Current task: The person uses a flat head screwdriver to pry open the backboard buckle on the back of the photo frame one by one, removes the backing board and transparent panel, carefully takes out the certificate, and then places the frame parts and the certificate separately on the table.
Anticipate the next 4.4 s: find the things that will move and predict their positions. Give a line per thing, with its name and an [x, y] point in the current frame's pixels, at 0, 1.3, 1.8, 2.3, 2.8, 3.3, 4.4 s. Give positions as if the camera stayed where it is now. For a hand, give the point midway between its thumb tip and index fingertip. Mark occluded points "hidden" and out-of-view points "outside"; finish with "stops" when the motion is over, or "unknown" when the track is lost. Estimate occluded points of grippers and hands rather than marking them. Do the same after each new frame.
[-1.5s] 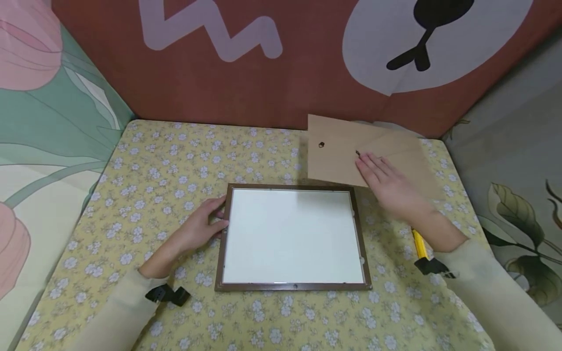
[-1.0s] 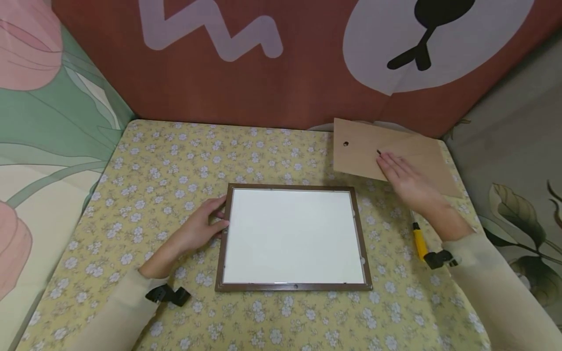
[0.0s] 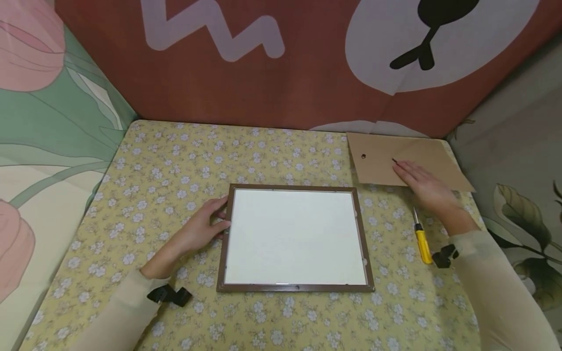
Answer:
right hand: [408, 176] [407, 182] [407, 181] [358, 191] [289, 239] [266, 250] [261, 254]

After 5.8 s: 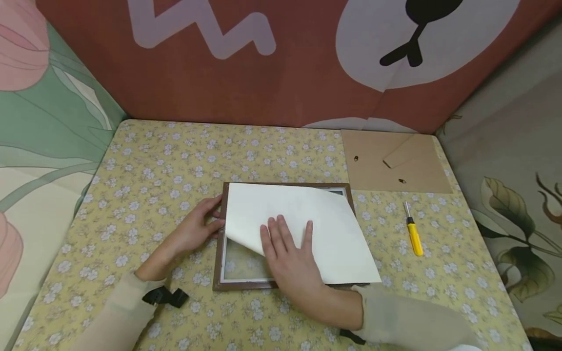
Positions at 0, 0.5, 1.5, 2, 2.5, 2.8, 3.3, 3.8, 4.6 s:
white certificate sheet: [299, 230] [307, 220] [343, 188] [360, 183] [331, 207] [328, 207] [328, 208] [329, 208] [333, 200]
right hand: [271, 242] [283, 230] [341, 173] [335, 175] [304, 225] [338, 194] [385, 192] [384, 200] [387, 189]

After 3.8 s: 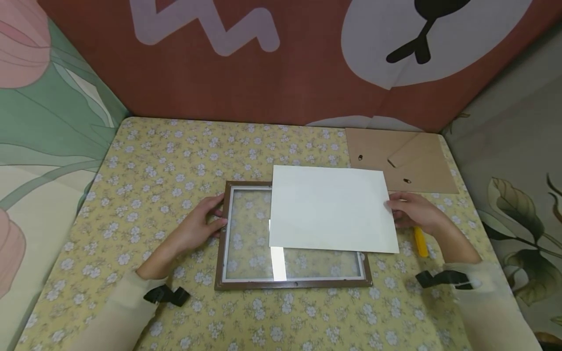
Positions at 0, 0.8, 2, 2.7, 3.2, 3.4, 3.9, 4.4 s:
white certificate sheet: [332, 208] [336, 200] [302, 147] [292, 152] stops
right hand: [388, 201] [392, 189] [352, 140] [344, 144] [351, 148] [356, 154] [361, 192] [357, 215]

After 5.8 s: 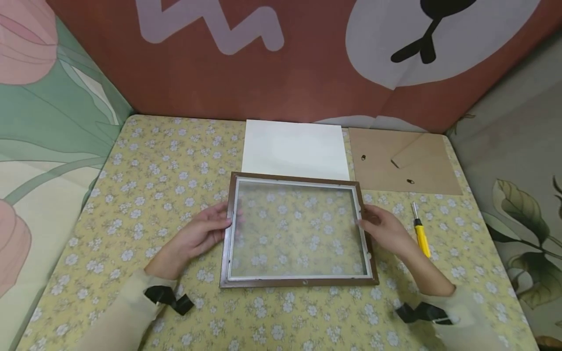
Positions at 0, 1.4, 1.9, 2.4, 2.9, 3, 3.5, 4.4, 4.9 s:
right hand: [364, 211] [239, 265] [245, 266] [250, 258] [253, 251] [254, 250] [250, 255] [240, 264] [260, 259]

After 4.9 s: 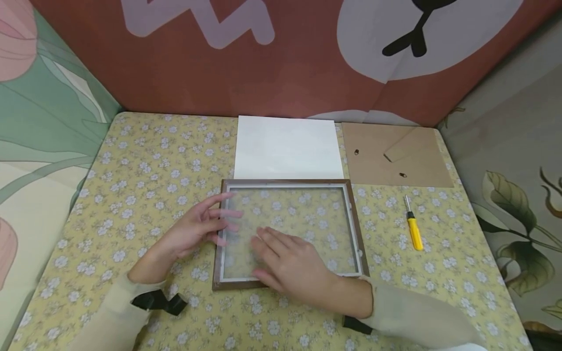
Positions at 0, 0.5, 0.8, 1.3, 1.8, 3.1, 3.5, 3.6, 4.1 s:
transparent panel: [288, 229] [278, 225] [263, 217] [236, 202] [217, 193] [169, 141] [170, 147] [170, 149] hidden
left hand: [233, 208] [218, 204] [203, 197] [179, 186] [160, 171] [99, 118] [107, 134] [112, 136] unknown
right hand: [254, 257] [323, 211] [353, 207] [358, 215] stops

